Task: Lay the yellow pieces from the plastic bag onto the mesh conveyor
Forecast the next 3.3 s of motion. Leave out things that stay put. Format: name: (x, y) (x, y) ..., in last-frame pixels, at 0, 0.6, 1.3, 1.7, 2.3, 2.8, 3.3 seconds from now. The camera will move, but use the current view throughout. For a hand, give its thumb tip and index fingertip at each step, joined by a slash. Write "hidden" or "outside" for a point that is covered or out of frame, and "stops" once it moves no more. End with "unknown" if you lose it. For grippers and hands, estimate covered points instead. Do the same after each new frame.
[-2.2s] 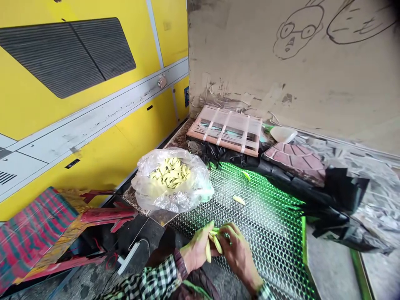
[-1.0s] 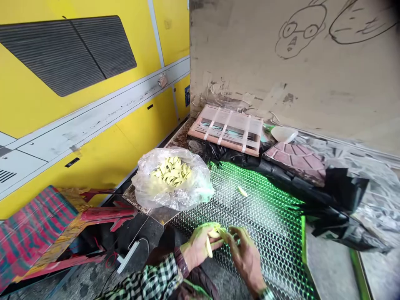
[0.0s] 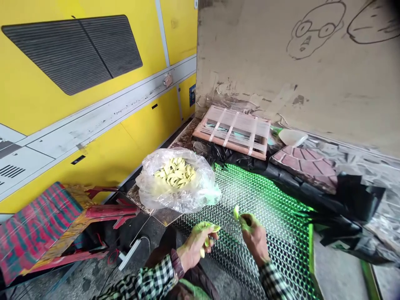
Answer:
handful of yellow pieces: (209, 234) (215, 231) (211, 233) (209, 231) (205, 228) (193, 234) (214, 223)
yellow crescent piece: (236, 212) (242, 190) hidden hidden hidden hidden hidden
yellow crescent piece: hidden (224, 222) (238, 208) (238, 208) (238, 208) hidden hidden
yellow crescent piece: hidden hidden (230, 232) (238, 221) (238, 221) (250, 184) hidden
yellow crescent piece: hidden hidden hidden (212, 235) (236, 223) stops
left hand: (218, 226)/(216, 230) (222, 227)/(217, 230) (219, 224)/(218, 227) (214, 223)/(214, 215) (208, 224)/(209, 216) (197, 225)/(198, 219) (215, 220)/(216, 213)
right hand: (242, 216)/(240, 218) (232, 224)/(231, 229) (237, 233)/(234, 237) (218, 244)/(215, 246) (248, 212)/(247, 210) (253, 185)/(254, 185) (222, 225)/(221, 225)

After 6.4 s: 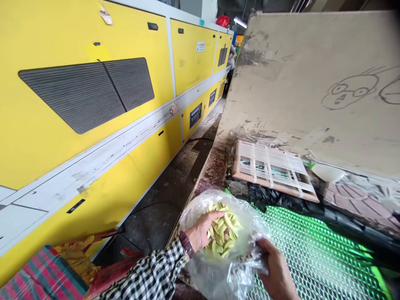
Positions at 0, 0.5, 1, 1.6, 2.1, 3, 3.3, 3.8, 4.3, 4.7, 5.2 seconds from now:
clear plastic bag of yellow pieces: (224, 243) (222, 242) (223, 245) (229, 250) (231, 243) stops
handful of yellow pieces: hidden (220, 231) (224, 231) (230, 232) (255, 257) outside (289, 297) outside outside (284, 296) outside
yellow crescent piece: hidden hidden hidden hidden hidden hidden outside (344, 261) outside outside hidden
yellow crescent piece: hidden hidden hidden hidden hidden hidden hidden hidden hidden outside (312, 280)
right hand: (256, 237)/(256, 243) (253, 234)/(253, 240) (255, 239)/(256, 243) (268, 247)/(260, 236) (334, 299)/(320, 289) outside (320, 298)/outside (294, 240)/(287, 239) outside outside outside

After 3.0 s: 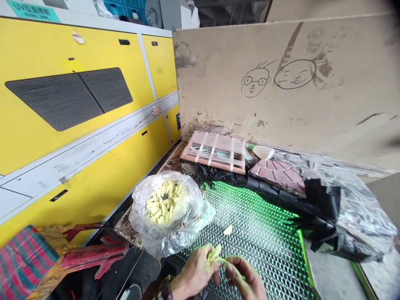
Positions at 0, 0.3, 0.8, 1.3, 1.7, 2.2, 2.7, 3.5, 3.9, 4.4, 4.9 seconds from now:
handful of yellow pieces: (214, 253) (207, 247) (204, 261) (212, 252) (208, 250) (215, 254) (217, 257) (217, 258) (210, 261) (210, 262) (213, 258)
yellow crescent piece: (223, 262) (232, 254) (234, 209) (238, 204) (238, 204) hidden hidden hidden hidden hidden hidden
yellow crescent piece: hidden hidden hidden hidden (221, 257) (234, 237) (234, 237) (234, 237) hidden hidden hidden
yellow crescent piece: hidden hidden hidden hidden hidden (226, 264) (233, 256) (239, 215) hidden hidden hidden
yellow crescent piece: hidden hidden hidden hidden hidden hidden hidden hidden hidden (231, 222) (235, 202)
left hand: (226, 259)/(219, 264) (217, 245)/(213, 254) (209, 259)/(207, 267) (220, 254)/(219, 262) (215, 249)/(212, 261) (222, 255)/(221, 265) (224, 260)/(221, 270) (221, 264)/(215, 272) (214, 268)/(209, 276) (214, 268)/(210, 276) (217, 262)/(212, 272)
right hand: (228, 263)/(225, 270) (231, 246)/(230, 252) (232, 211)/(231, 212) (227, 252)/(223, 256) (230, 257)/(229, 261) (232, 264)/(229, 260) (243, 265)/(237, 259) (237, 234)/(234, 228) (234, 217)/(232, 216) (231, 230)/(229, 224) (224, 248)/(225, 256)

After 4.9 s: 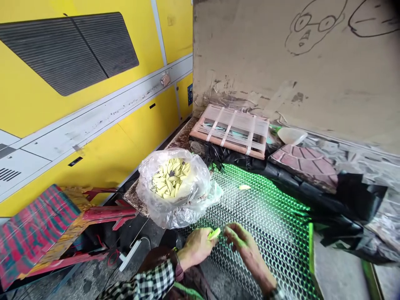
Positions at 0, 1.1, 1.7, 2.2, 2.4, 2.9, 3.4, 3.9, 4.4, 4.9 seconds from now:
handful of yellow pieces: (214, 234) (213, 240) (213, 238) (206, 232) (213, 228) (206, 227) (206, 240) (209, 235) (210, 237) (216, 234)
yellow crescent piece: hidden (232, 232) (248, 184) (248, 184) (248, 184) hidden hidden hidden hidden hidden
yellow crescent piece: hidden hidden (219, 246) (241, 213) (241, 213) (241, 213) (241, 213) hidden hidden hidden
yellow crescent piece: hidden hidden hidden hidden (214, 232) (234, 230) (245, 220) (249, 200) (249, 200) hidden
yellow crescent piece: hidden hidden hidden hidden hidden hidden (231, 240) (231, 240) (243, 211) (237, 212)
left hand: (217, 238)/(212, 246) (216, 239)/(217, 243) (216, 238)/(218, 232) (207, 212)/(211, 214) (212, 211)/(215, 210) (210, 218)/(211, 216) (212, 228)/(213, 227) (210, 221)/(213, 218) (216, 234)/(215, 225) (222, 231)/(221, 232)
right hand: (227, 228)/(226, 235) (237, 225)/(237, 230) (225, 234)/(225, 240) (232, 231)/(231, 231) (216, 239)/(216, 236) (238, 236)/(238, 239) (243, 232)/(242, 231) (229, 232)/(225, 225) (243, 216)/(239, 218) (229, 232)/(227, 232)

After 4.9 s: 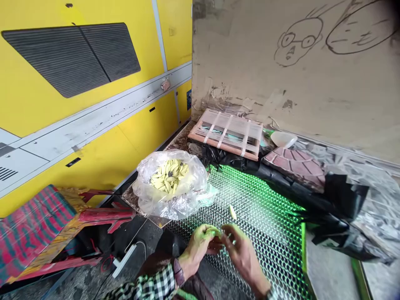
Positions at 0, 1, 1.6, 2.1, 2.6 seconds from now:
yellow crescent piece: hidden (229, 232) (239, 208) stops
yellow crescent piece: hidden hidden (221, 235) (232, 226) (232, 226)
left hand: (217, 230)/(217, 231) (219, 230)/(216, 226) (221, 227)/(221, 226) (215, 220)/(219, 223) (226, 238)/(229, 231)
right hand: (224, 231)/(223, 231) (235, 229)/(234, 230) (226, 232)/(223, 238) (231, 244)/(228, 237) (223, 242)/(221, 242)

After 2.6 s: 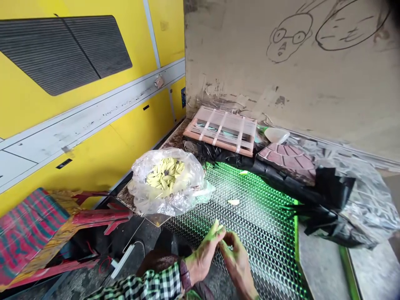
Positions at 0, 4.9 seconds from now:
clear plastic bag of yellow pieces: (169, 180) (156, 190)
right hand: (220, 238)/(218, 238) (182, 191)/(185, 190)

